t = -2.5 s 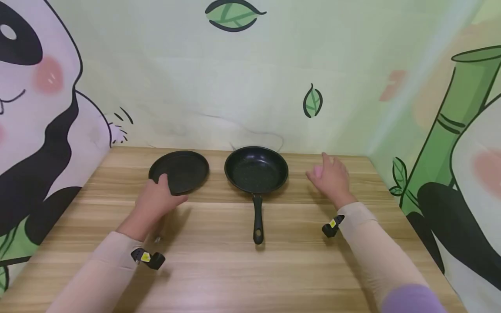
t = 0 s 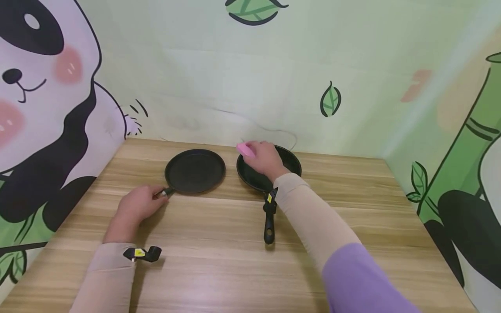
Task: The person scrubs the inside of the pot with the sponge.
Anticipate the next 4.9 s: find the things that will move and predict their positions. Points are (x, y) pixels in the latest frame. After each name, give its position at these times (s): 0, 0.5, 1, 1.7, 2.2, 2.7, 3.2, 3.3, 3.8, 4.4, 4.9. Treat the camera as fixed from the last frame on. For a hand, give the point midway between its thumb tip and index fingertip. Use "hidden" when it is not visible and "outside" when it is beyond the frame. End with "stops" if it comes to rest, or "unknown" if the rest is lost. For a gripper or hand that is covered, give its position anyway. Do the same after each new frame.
pink sponge: (246, 150) (215, 166) (199, 182) (178, 176) (183, 181) (186, 183) (182, 182) (185, 183) (206, 185) (218, 178) (220, 174)
right hand: (243, 150) (216, 167) (202, 183) (181, 178) (187, 182) (189, 183) (188, 185) (191, 187) (211, 185) (224, 178) (224, 172)

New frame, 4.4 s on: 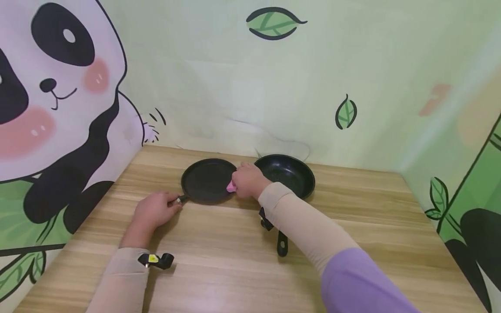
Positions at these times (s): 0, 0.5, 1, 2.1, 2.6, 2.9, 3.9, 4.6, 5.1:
pink sponge: (232, 186) (233, 181) (227, 192) (193, 186) (207, 197) (222, 196) (226, 176) (219, 171) (215, 171)
right hand: (237, 186) (237, 180) (230, 191) (200, 191) (214, 196) (224, 192) (230, 175) (222, 172) (217, 170)

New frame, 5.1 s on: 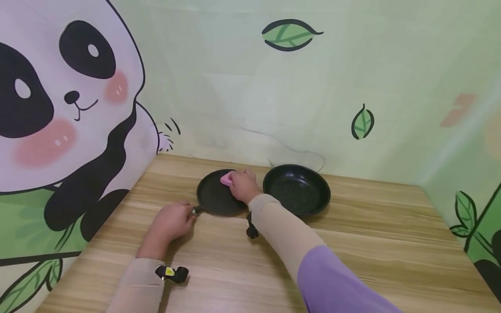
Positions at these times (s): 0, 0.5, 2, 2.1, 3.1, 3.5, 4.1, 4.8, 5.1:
pink sponge: (227, 179) (217, 181) (210, 199) (208, 198) (206, 189) (213, 201) (206, 188) (214, 179) (216, 177)
right hand: (229, 178) (220, 180) (214, 198) (212, 196) (211, 190) (216, 202) (211, 191) (218, 183) (216, 182)

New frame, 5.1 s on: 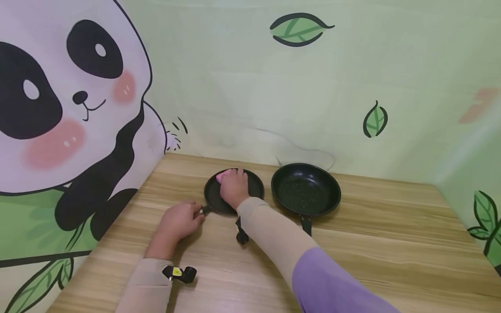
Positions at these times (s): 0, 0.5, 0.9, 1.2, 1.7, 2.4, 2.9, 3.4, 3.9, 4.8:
pink sponge: (223, 177) (213, 190) (219, 200) (230, 184) (216, 197) (232, 184) (218, 198) (234, 185) (223, 195) (230, 202)
right hand: (223, 181) (217, 189) (223, 199) (233, 185) (222, 196) (234, 186) (223, 198) (236, 187) (225, 196) (232, 203)

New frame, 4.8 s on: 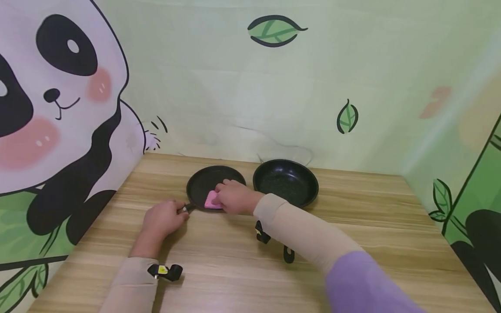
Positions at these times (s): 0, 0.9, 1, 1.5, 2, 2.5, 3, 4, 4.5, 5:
pink sponge: (213, 200) (235, 193) (235, 191) (229, 182) (222, 176) (215, 176) (197, 185) (213, 175) (236, 158) (261, 154)
right hand: (215, 200) (241, 192) (240, 190) (233, 180) (224, 176) (218, 176) (202, 184) (217, 176) (237, 161) (261, 158)

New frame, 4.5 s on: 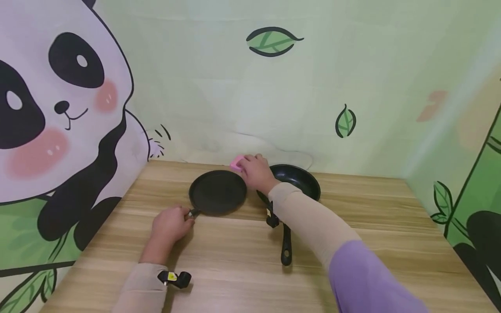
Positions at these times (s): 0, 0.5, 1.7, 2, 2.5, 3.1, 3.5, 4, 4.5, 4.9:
pink sponge: (237, 163) (262, 159) (289, 160) (293, 162) (298, 164) (307, 164) (308, 166) (311, 170) (310, 174) (309, 179)
left hand: (193, 215) (196, 215) (203, 210) (205, 210) (209, 195) (237, 196) (255, 203) (276, 213) (284, 218) (286, 219)
right hand: (239, 166) (261, 162) (286, 164) (290, 166) (296, 167) (304, 165) (305, 167) (307, 171) (305, 175) (303, 178)

